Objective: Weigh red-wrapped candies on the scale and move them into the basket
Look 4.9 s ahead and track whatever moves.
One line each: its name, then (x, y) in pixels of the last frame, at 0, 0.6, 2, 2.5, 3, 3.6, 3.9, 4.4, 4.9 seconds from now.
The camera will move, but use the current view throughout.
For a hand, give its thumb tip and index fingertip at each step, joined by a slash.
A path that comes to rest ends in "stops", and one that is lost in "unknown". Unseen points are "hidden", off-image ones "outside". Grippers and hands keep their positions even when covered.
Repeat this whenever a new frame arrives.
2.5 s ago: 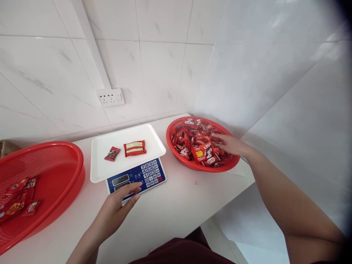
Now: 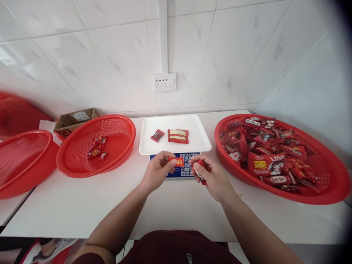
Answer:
small orange-red candy: (177, 162) (162, 142) stops
small orange-red candy: hidden hidden (152, 171) (140, 162) (144, 163) (158, 137) (168, 133) stops
flat red packet with white label: (199, 173) (190, 190) (184, 155) (185, 147) (173, 146) stops
left hand: (176, 158)/(174, 157) (204, 223)/(203, 198) (149, 173)/(149, 171) (137, 166)/(136, 163) (140, 167)/(139, 162) (158, 146)/(155, 137) (161, 159)/(162, 153) (168, 204)/(172, 201) (169, 207)/(174, 203)
right hand: (193, 164)/(191, 163) (189, 176)/(187, 174) (185, 156)/(182, 153) (194, 163)/(198, 149) (183, 159)/(181, 145) (194, 210)/(185, 199) (196, 213)/(186, 202) (184, 211)/(175, 201) (181, 209)/(173, 200)

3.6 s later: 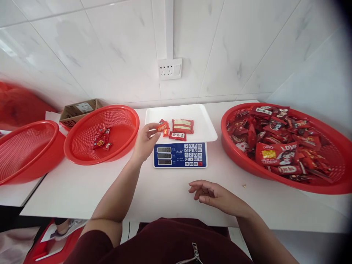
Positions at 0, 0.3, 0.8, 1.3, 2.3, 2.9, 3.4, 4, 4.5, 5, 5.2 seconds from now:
small orange-red candy: (166, 133) (166, 133) (166, 133) (166, 133) (165, 130) (166, 128) (166, 128) (168, 130) (168, 128) stops
small orange-red candy: (162, 127) (172, 123) (172, 123) (172, 123) (172, 123) (172, 123) (172, 123) (168, 121) (161, 118) hidden hidden
flat red packet with white label: (178, 136) (178, 136) (178, 136) (178, 136) (178, 136) (178, 136) (178, 136) (178, 136) (185, 133) (181, 133) (181, 133)
left hand: (162, 134)/(159, 126) (166, 148)/(167, 142) (172, 190)/(177, 188) (173, 193)/(178, 190) (167, 132)/(168, 125) (168, 121)/(167, 121) (166, 119)/(166, 122) (166, 124)/(163, 122) (187, 130)/(183, 119) (174, 129)/(173, 119) (173, 129)/(173, 121)
right hand: (198, 197)/(189, 187) (200, 199)/(190, 189) (188, 197)/(179, 188) (185, 196)/(177, 187) (185, 192)/(178, 183) stops

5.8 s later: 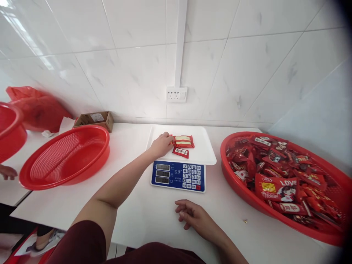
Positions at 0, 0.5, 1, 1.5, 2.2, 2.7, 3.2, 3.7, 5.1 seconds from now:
red packet with cream stripes: (184, 142) (184, 142) (184, 142) (184, 142) (184, 142) (184, 142) (179, 140) (122, 136) (119, 153)
flat red packet with white label: (181, 152) (181, 152) (181, 152) (181, 152) (184, 153) (149, 139) (108, 158) stops
large red LOVE packet: (277, 189) (277, 189) (277, 189) (277, 189) (277, 189) (277, 189) (277, 189) (277, 189) (258, 175)
left hand: (172, 144)/(174, 143) (163, 142)/(167, 142) (126, 153)/(121, 151) (151, 145)/(151, 140) (184, 155)/(186, 151) (151, 143)/(149, 138) (133, 172)/(137, 169) (139, 186)/(145, 182) (186, 194)/(191, 193)
right hand: (178, 212)/(174, 204) (179, 211)/(174, 204) (179, 212)/(174, 204) (179, 211)/(174, 203) (178, 212)/(174, 204) (186, 157)/(182, 149) (182, 144)/(178, 138) (142, 128)/(146, 110) (250, 154)/(251, 146)

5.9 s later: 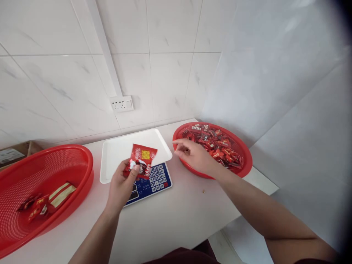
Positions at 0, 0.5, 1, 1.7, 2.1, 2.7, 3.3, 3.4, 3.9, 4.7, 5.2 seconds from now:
large red LOVE packet: (141, 161) (125, 156) stops
flat red packet with white label: (196, 128) (196, 128) (217, 124) (161, 163) (127, 181) (131, 167) stops
dark red packet with round white emblem: hidden hidden hidden hidden (158, 184) (171, 191) (166, 205) (166, 203) (163, 195) (152, 186) (141, 161)
small red and gold candy: hidden hidden hidden hidden (145, 190) (160, 195) (153, 210) (152, 208) (142, 203) (138, 220) (143, 234)
left hand: (138, 164)/(135, 159) (137, 171)/(127, 154) (140, 180)/(131, 159) (152, 180)/(148, 165) (123, 180)/(124, 177) (134, 177)/(134, 170) (151, 211)/(151, 214) (147, 209)/(148, 211) (139, 200)/(139, 198) (141, 207)/(142, 209) (144, 209)/(152, 214)
right hand: (177, 151)/(172, 143) (195, 133)/(200, 123) (212, 132)/(214, 126) (164, 172)/(160, 163) (148, 192)/(149, 183) (165, 197)/(166, 187) (156, 209)/(156, 204) (157, 207)/(157, 201) (159, 197)/(156, 190) (153, 184)/(161, 190) (143, 198)/(141, 186)

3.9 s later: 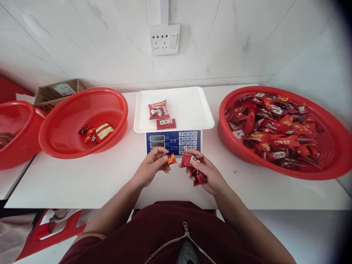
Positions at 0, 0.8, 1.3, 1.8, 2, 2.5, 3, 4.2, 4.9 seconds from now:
dark red packet with round white emblem: (191, 159) (183, 148) (175, 118) stops
small dark red candy packet: hidden hidden hidden hidden (181, 166) (178, 159) (182, 161) (175, 99) (175, 99)
small dark red candy packet: hidden hidden hidden hidden (168, 175) (164, 170) (170, 172) (181, 164) (180, 170)
small red and gold candy: (171, 159) (165, 171) (169, 183) (174, 181) (177, 180) (175, 173) (174, 176) (176, 178) (171, 183)
left hand: (169, 156)/(168, 154) (171, 163)/(169, 164) (173, 165)/(178, 171) (171, 157)/(182, 168) (169, 156)/(184, 164) (164, 150)/(182, 159) (174, 156)/(184, 160) (174, 160)/(183, 165) (180, 169)/(176, 181)
right hand: (191, 160)/(186, 152) (189, 146)/(194, 155) (175, 156)/(172, 144) (167, 180)/(163, 162) (176, 172)/(172, 155) (186, 163)/(181, 151) (188, 158)/(188, 164) (177, 163)/(185, 168) (182, 167)/(188, 175)

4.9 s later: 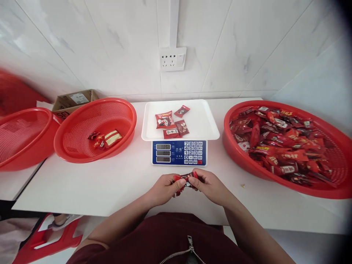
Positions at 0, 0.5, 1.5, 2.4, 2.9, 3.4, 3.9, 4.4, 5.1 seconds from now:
dark red packet with round white emblem: (182, 128) (182, 128) (182, 128) (182, 128) (182, 128) (176, 124) (180, 124) (180, 123) (179, 122)
small dark red candy packet: (186, 180) (192, 156) (201, 127) (201, 127) (201, 127) (187, 124) (188, 122) (188, 126) (190, 124)
small red and gold candy: (177, 192) (177, 189) (184, 184) (210, 169) (226, 151) (186, 131) (188, 133) (207, 149) (213, 167)
left hand: (186, 178)/(182, 190) (182, 171)/(184, 182) (189, 186)/(183, 168) (192, 182)/(191, 178) (172, 135)/(175, 124) (177, 130)/(179, 116) (185, 137)/(189, 117) (191, 126)/(190, 116) (181, 129)/(181, 115)
right hand: (188, 176)/(195, 186) (199, 151)/(198, 161) (182, 195)/(175, 177) (214, 165)/(202, 162) (216, 146)/(211, 143) (194, 120)/(186, 118) (189, 133)/(183, 130) (210, 151)/(204, 145) (216, 169)/(208, 163)

